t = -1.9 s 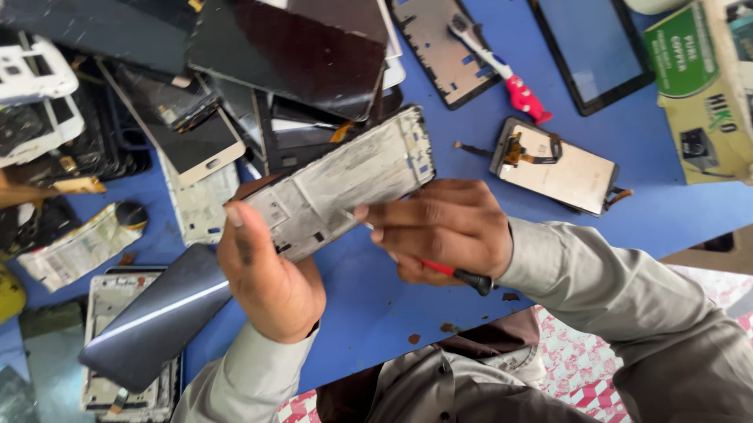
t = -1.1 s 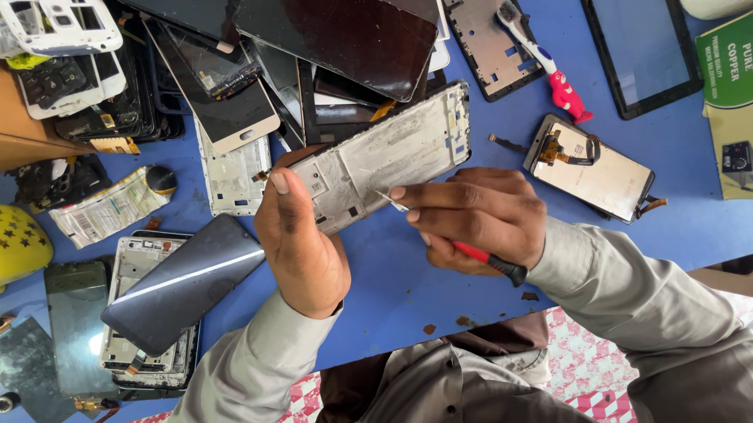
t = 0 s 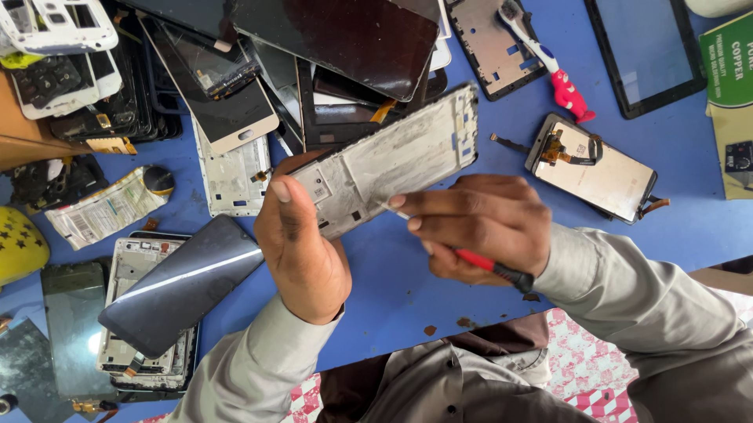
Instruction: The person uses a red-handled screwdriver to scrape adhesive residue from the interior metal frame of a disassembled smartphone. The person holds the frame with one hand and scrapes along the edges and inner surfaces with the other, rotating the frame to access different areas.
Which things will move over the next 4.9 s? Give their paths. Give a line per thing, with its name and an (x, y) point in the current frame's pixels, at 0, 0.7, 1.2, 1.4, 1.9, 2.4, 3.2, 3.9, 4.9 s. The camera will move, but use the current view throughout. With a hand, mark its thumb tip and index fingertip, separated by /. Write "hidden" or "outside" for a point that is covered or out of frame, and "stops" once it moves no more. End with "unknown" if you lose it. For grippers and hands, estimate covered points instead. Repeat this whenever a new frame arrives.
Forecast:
left hand: (272, 183)/(335, 165) (303, 185)/(344, 171) (298, 180)/(339, 174) (298, 183)/(337, 169) (298, 174)/(338, 183) (300, 174)/(332, 193) (298, 171)/(336, 176) (297, 176)/(335, 182) (296, 178)/(335, 196)
right hand: (429, 223)/(422, 222) (428, 229)/(426, 229) (425, 224)/(429, 226) (428, 205)/(429, 211) (425, 200)/(426, 205) (422, 219)/(415, 219) (419, 228)/(415, 225) (417, 228)/(410, 221) (427, 220)/(420, 220)

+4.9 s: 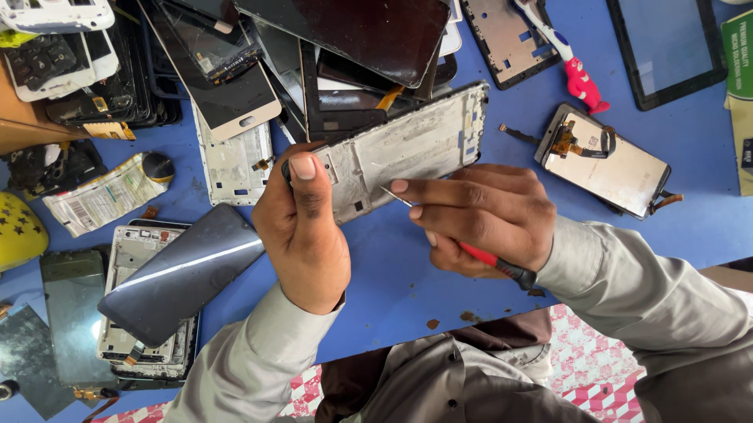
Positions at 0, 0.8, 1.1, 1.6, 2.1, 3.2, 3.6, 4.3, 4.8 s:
silver metal smartphone frame with black edges: (388, 155) (396, 159) (395, 161) (393, 159) (396, 154) (389, 152) (387, 140) (449, 109) (383, 169)
red and black handled screwdriver: (471, 249) (472, 256) (466, 271) (468, 259) (477, 252) (458, 263) (479, 231) (518, 219) (515, 235)
left hand: (297, 164)/(337, 184) (306, 167)/(341, 162) (307, 167)/(341, 160) (303, 168)/(340, 163) (303, 170)/(342, 164) (299, 173)/(341, 164) (296, 177)/(333, 158) (328, 195)/(359, 150) (385, 212)/(381, 148)
right hand: (433, 211)/(425, 210) (432, 219)/(429, 217) (425, 229)/(429, 230) (430, 229)/(434, 230) (439, 207)/(433, 212) (419, 226)/(426, 228) (438, 187)/(437, 183) (487, 202)/(508, 150) (465, 212)/(454, 177)

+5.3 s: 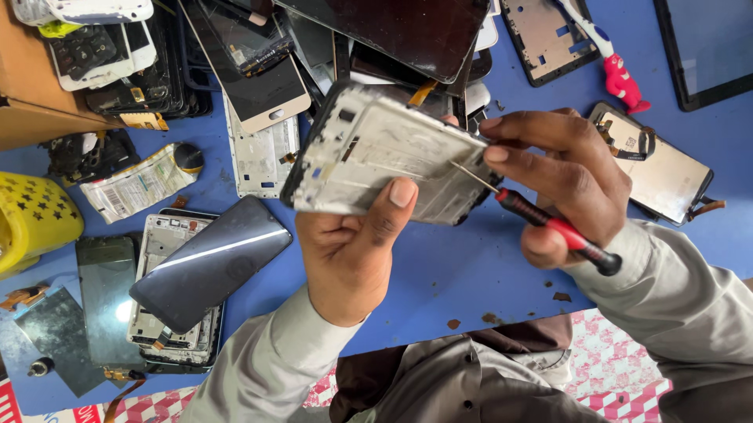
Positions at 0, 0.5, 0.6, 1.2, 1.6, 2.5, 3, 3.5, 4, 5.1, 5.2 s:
silver metal smartphone frame with black edges: (391, 156) (395, 171) (395, 170) (394, 171) (407, 179) (410, 184) (412, 173) (420, 169) (430, 159) (462, 143) (463, 144)
red and black handled screwdriver: (541, 219) (516, 226) (517, 222) (516, 217) (537, 208) (536, 232) (543, 212) (527, 217) (532, 210) (539, 220) (529, 238)
left hand: (408, 186)/(413, 167) (393, 174)/(389, 124) (391, 177)/(383, 116) (395, 179)/(396, 123) (414, 196)/(410, 134) (420, 192)/(420, 137) (399, 180)/(412, 126) (399, 213)/(421, 119) (324, 218)/(411, 105) (393, 234)/(413, 124) (391, 232)/(408, 134)
right hand: (534, 239)/(499, 150) (479, 217)/(468, 173) (482, 209)/(472, 165) (480, 206)/(479, 165) (500, 188)/(497, 151) (502, 202)/(492, 186) (497, 202)/(494, 156) (482, 204)/(496, 159) (485, 196)/(501, 154) (489, 209)/(490, 164) (479, 231)/(480, 183)

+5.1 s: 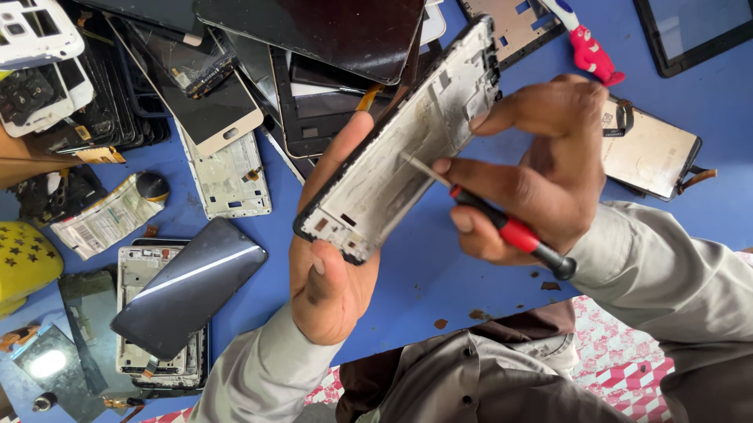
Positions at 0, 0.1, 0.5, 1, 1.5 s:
red and black handled screwdriver: (494, 216) (484, 237) (468, 249) (474, 242) (476, 238)
left hand: (323, 254)/(355, 130) (323, 251)/(353, 140) (309, 228)/(358, 122) (310, 243)/(361, 127) (295, 230)/(370, 138)
right hand: (444, 209)/(438, 163) (434, 233)/(428, 184) (428, 241)/(422, 201) (431, 240)/(429, 199) (434, 234)/(429, 190)

